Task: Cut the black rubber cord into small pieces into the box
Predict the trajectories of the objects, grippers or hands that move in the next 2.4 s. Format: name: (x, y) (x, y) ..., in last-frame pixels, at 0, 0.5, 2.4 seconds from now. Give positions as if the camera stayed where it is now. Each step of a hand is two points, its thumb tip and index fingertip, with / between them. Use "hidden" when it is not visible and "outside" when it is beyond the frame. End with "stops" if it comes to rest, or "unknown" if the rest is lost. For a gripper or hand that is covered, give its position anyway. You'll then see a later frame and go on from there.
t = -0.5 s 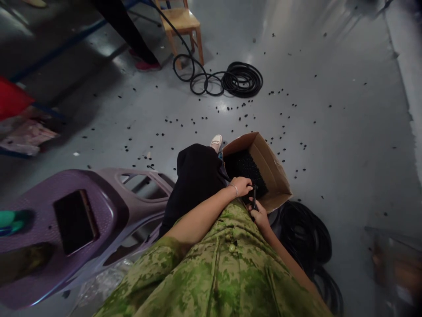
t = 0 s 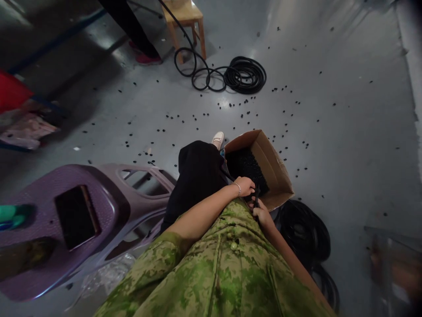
left hand: (253, 191)/(253, 193) (253, 188)/(254, 189) (252, 181)/(253, 179)

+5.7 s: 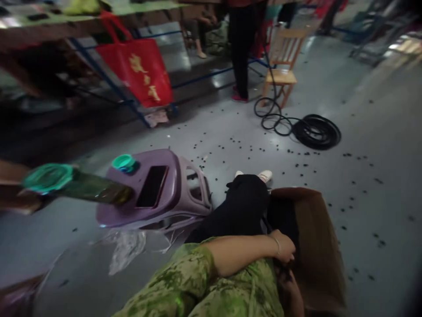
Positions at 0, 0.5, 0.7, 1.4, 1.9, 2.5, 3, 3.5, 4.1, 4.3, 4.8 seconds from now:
black scissors: (285, 274) (285, 273) (285, 270) (289, 269) (286, 269) (289, 282) (295, 278) (290, 277) (289, 269) stops
black rubber cord: (269, 228) (264, 224) (264, 221) (263, 222) (263, 220) stops
left hand: (290, 260)/(285, 257) (292, 255)/(288, 253) (292, 254)/(287, 251) (292, 246)/(290, 245) (291, 242)/(290, 242) (292, 247)/(290, 243) (293, 248)/(291, 246) (295, 244)/(293, 243) (296, 248)/(294, 246) stops
right hand: (286, 284)/(285, 276) (280, 279)/(278, 263) (280, 279)/(278, 261) (281, 284)/(280, 259) (280, 282)/(280, 260) (284, 294)/(283, 273) (284, 293)/(283, 274) (285, 294)/(285, 263) (282, 286)/(282, 255) stops

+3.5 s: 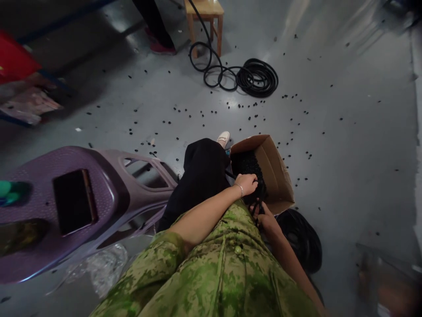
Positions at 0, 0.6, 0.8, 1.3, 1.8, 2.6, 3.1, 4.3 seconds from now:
left hand: (257, 182)/(256, 183) (258, 185)/(257, 184) (258, 185)/(257, 185) (258, 186)/(257, 185) (257, 187)/(256, 187) (256, 189)/(255, 190) stops
right hand: (257, 217)/(254, 198) (254, 214)/(250, 195) (254, 214)/(250, 195) (254, 213)/(249, 196) stops

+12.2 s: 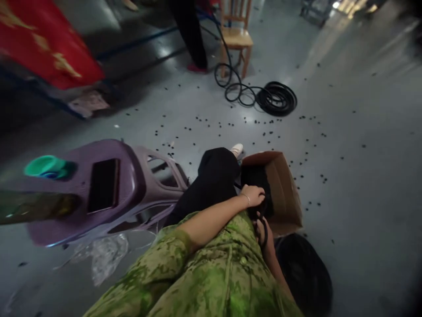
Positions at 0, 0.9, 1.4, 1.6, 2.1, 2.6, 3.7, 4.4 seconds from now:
left hand: (264, 196)/(264, 195) (264, 200)/(265, 199) (262, 203)/(261, 204) (261, 204)/(261, 204) (262, 207)/(261, 208) (261, 202)/(260, 203) (263, 203)/(265, 202) (263, 209)/(263, 208)
right hand: (258, 221)/(256, 218) (258, 212)/(257, 209) (256, 211)/(255, 208) (256, 212)/(255, 208) (257, 214)/(255, 212) (254, 215)/(253, 214) (260, 224)/(257, 216) (261, 232)/(255, 223)

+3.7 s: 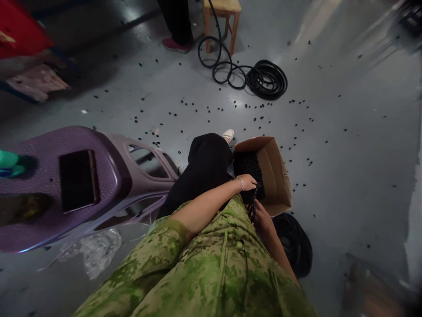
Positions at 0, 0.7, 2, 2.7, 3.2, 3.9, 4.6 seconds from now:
black scissors: (253, 207) (255, 207) (253, 199) (251, 197) (252, 195) (252, 197) (256, 201)
black rubber cord: (233, 177) (233, 179) (233, 180) (232, 179) (249, 184) (251, 179) (253, 180)
left hand: (255, 187)/(257, 186) (255, 192)/(255, 192) (253, 191)/(252, 191) (252, 189)/(251, 188) (251, 186)/(249, 185) (252, 181)/(250, 180) (255, 182)/(254, 182)

